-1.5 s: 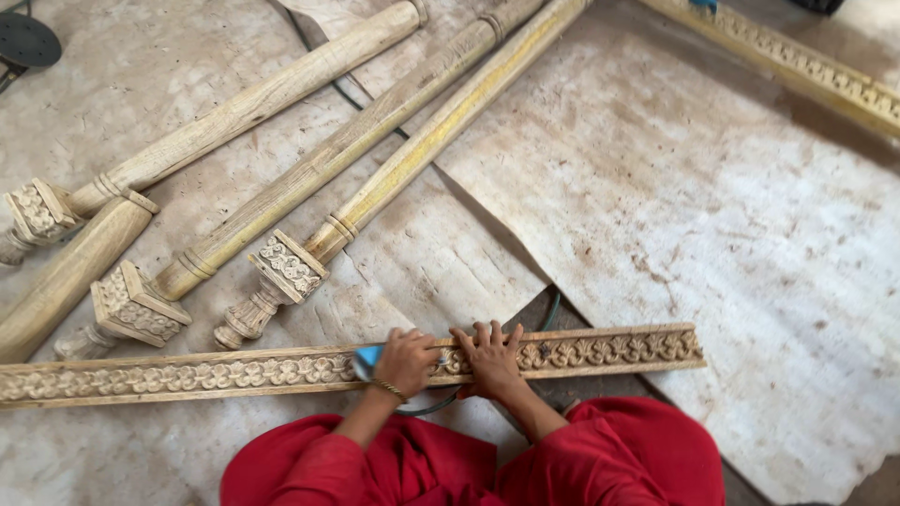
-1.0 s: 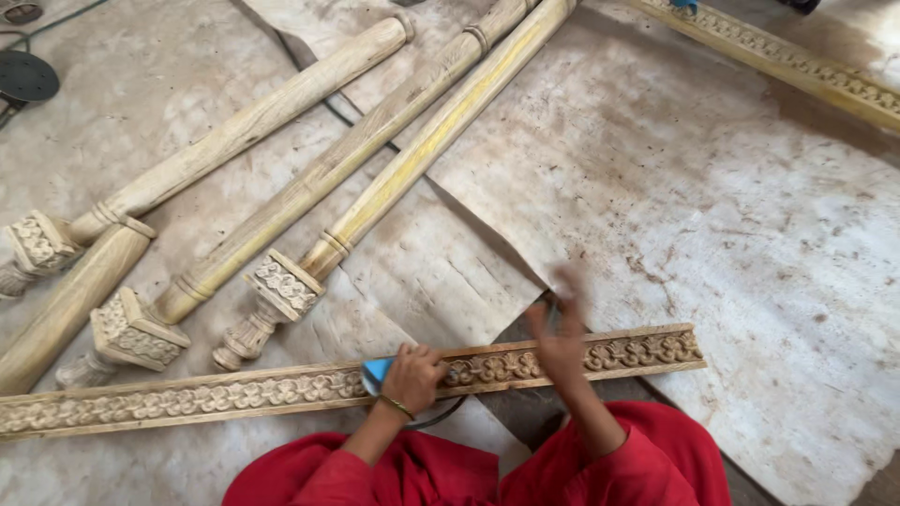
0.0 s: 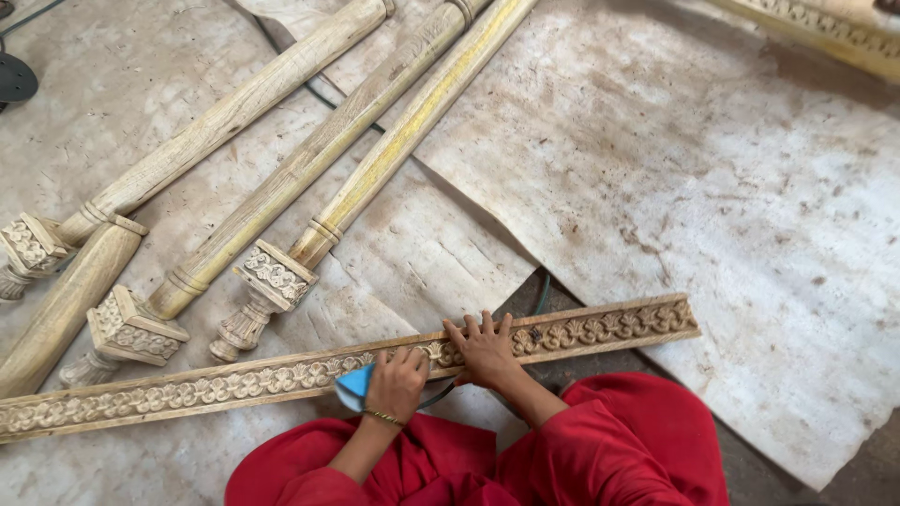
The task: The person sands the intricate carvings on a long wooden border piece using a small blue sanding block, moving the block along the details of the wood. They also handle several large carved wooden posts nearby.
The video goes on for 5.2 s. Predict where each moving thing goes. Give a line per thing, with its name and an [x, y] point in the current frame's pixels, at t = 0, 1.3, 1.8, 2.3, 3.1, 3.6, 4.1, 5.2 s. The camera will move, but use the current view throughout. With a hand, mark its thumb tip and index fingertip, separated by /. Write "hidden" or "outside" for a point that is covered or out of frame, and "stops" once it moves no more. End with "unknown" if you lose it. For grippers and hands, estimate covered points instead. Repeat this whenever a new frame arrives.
folded blue sandpaper: [357, 382] [361, 366] [354, 368] [351, 366] [356, 357] [358, 368] [352, 384] [395, 358]
left hand: [420, 372]/[421, 366] [423, 364]/[424, 361] [416, 374]/[419, 368] [415, 363]/[418, 362] [417, 356]/[418, 356] [415, 353]/[417, 356] [410, 363]/[415, 361] [404, 370]/[402, 361]

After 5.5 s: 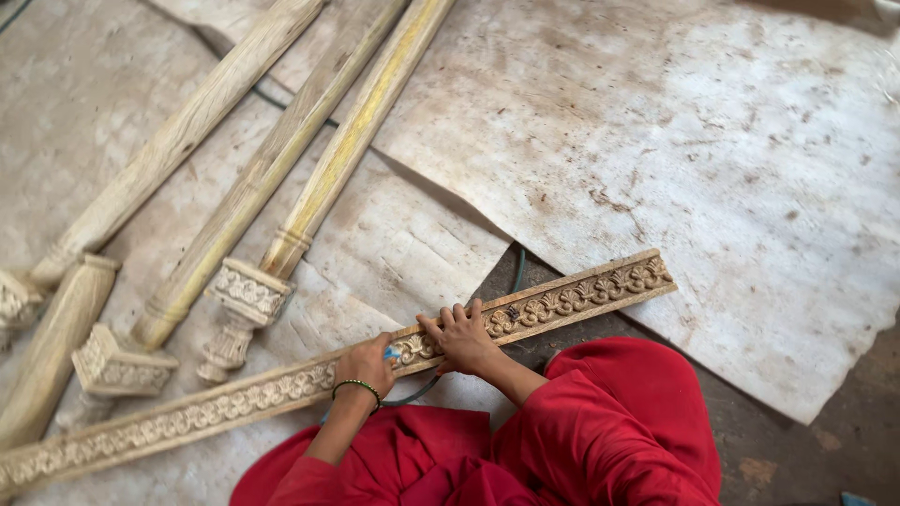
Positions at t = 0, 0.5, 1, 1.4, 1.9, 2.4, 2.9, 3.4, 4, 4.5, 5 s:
folded blue sandpaper: [391, 353] [339, 396] [343, 402] [336, 409] [341, 398] [338, 412] [348, 397] [357, 384] [356, 394] [354, 386] [383, 387]
left hand: [384, 362]/[388, 345] [396, 356]/[399, 361] [397, 355]/[401, 354] [396, 360]/[402, 354] [402, 364]/[403, 363] [393, 365]/[404, 357] [396, 361]/[403, 348] [416, 357]/[412, 355] [407, 352]/[408, 354] [410, 353]/[406, 350] [394, 365]/[385, 354]

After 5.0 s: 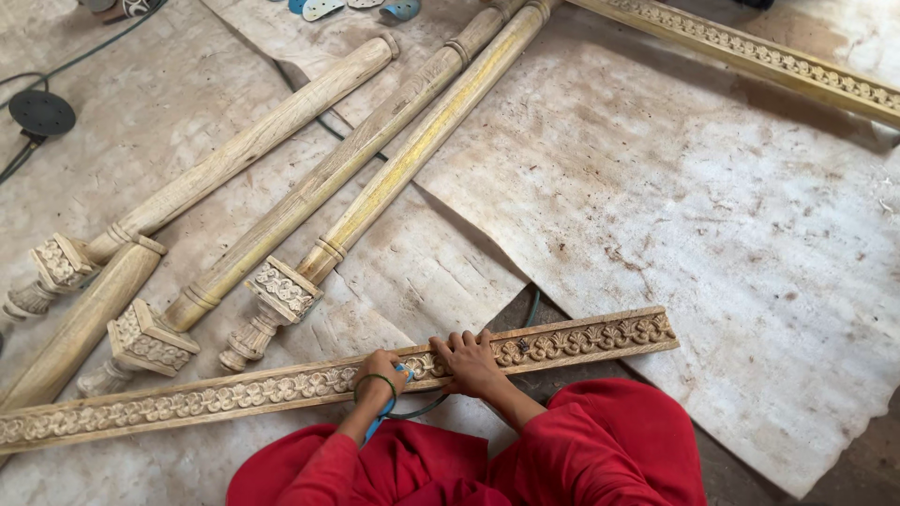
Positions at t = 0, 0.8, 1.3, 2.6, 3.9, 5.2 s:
long carved wooden border piece: [312, 384] [328, 373] [323, 376] [294, 368] [272, 371] [296, 372]
folded blue sandpaper: [391, 394] [350, 403] [350, 413] [351, 379] [416, 366] [453, 344]
left hand: [406, 374]/[398, 363] [407, 373]/[411, 366] [408, 381]/[409, 377] [339, 343]/[338, 332] [327, 328]/[322, 325] [344, 337]/[345, 351]
right hand: [445, 396]/[432, 338] [445, 399]/[432, 337] [443, 395]/[431, 334] [400, 431]/[399, 359] [385, 360]/[392, 354] [392, 365]/[397, 357]

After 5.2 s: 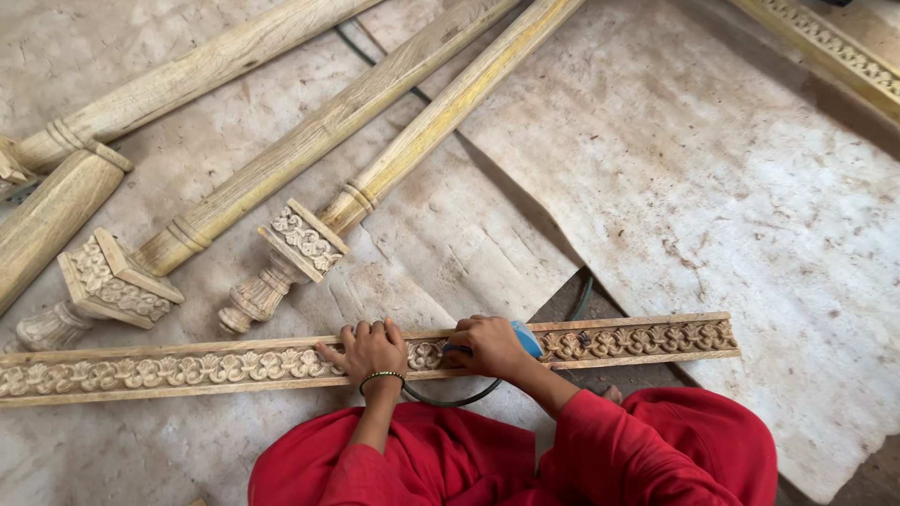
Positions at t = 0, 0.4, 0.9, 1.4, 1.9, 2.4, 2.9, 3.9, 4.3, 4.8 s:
long carved wooden border piece: [330, 361] [331, 359] [330, 355] [341, 354] [343, 355] [328, 373] [313, 374] [400, 223] [408, 231] [403, 251]
folded blue sandpaper: [522, 339] [524, 344] [525, 343] [510, 337] [509, 341] [548, 342] [556, 338] [637, 304] [629, 318] [584, 354]
left hand: [386, 320]/[380, 335] [388, 320]/[383, 334] [387, 320]/[381, 335] [387, 321]/[382, 336] [386, 320]/[379, 335] [370, 331]/[359, 330] [275, 357]/[283, 369] [384, 218]/[384, 226] [469, 290]/[464, 289] [444, 300]/[444, 298]
right hand: [449, 358]/[453, 348] [447, 363]/[451, 354] [453, 356]/[454, 347] [437, 362]/[439, 354] [435, 358]/[442, 351] [532, 349]/[535, 335] [548, 361]/[546, 325] [628, 322]/[627, 303] [613, 331]/[614, 314] [565, 363]/[568, 325]

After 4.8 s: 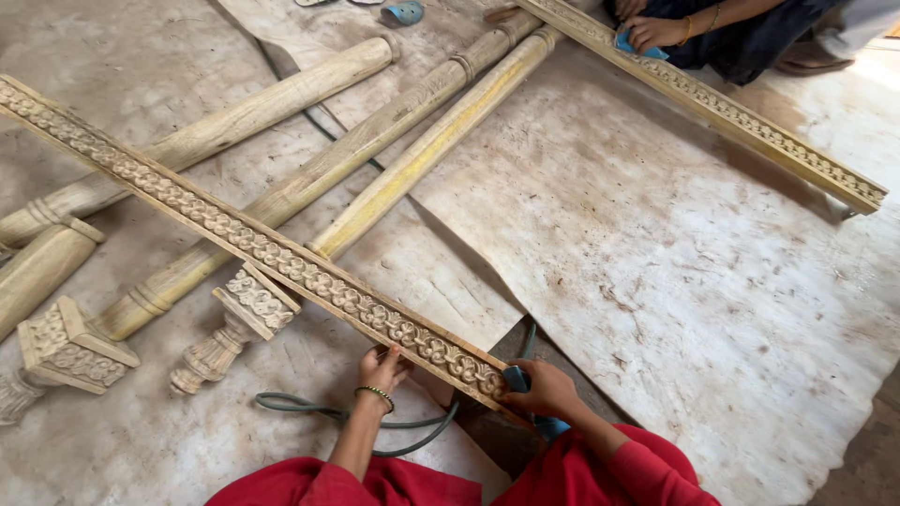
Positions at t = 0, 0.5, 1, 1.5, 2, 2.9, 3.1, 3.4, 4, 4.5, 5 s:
long carved wooden border piece: [345, 298] [349, 304] [399, 290] [417, 300] [378, 301] [366, 301] [372, 304] stops
folded blue sandpaper: [523, 391] [512, 365] [473, 362] [474, 385] [409, 360] [394, 393] [391, 395] [393, 391] [392, 381] [391, 386] [389, 358]
left hand: [396, 343]/[398, 342] [416, 365]/[407, 364] [454, 349]/[463, 330] [452, 378]/[466, 372] [433, 355]/[430, 336] [441, 348]/[437, 352] [439, 354]/[440, 354] [443, 356]/[443, 357] [445, 355]/[442, 355] [446, 362]/[443, 360] [441, 358]/[443, 346]
right hand: [504, 400]/[510, 364] [488, 354]/[495, 335] [476, 354]/[457, 334] [484, 381]/[448, 325] [470, 401]/[463, 322] stops

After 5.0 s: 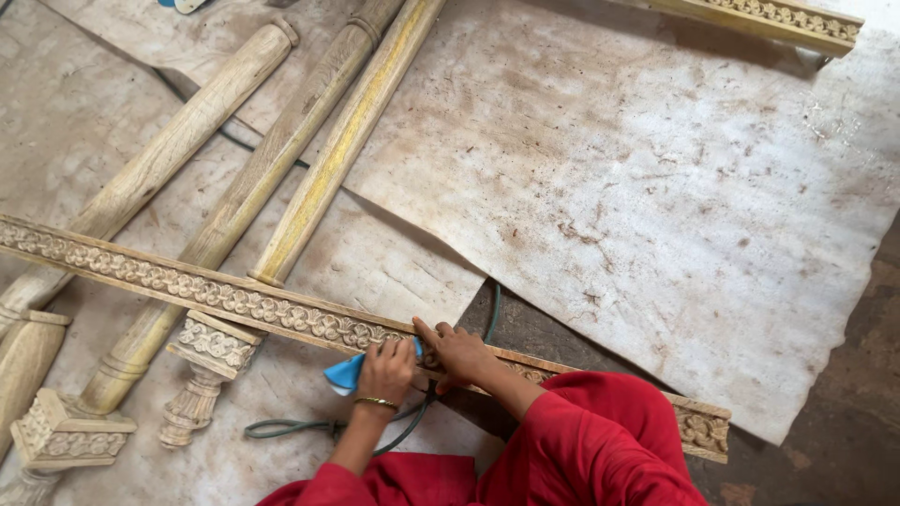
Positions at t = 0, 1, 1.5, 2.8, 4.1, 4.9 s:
folded blue sandpaper: [350, 371] [351, 363] [343, 375] [353, 388] [319, 385] [317, 388]
left hand: [406, 357]/[406, 344] [409, 357]/[409, 346] [400, 357]/[399, 352] [402, 351]/[401, 350] [374, 356]/[384, 336] [378, 362]/[387, 345]

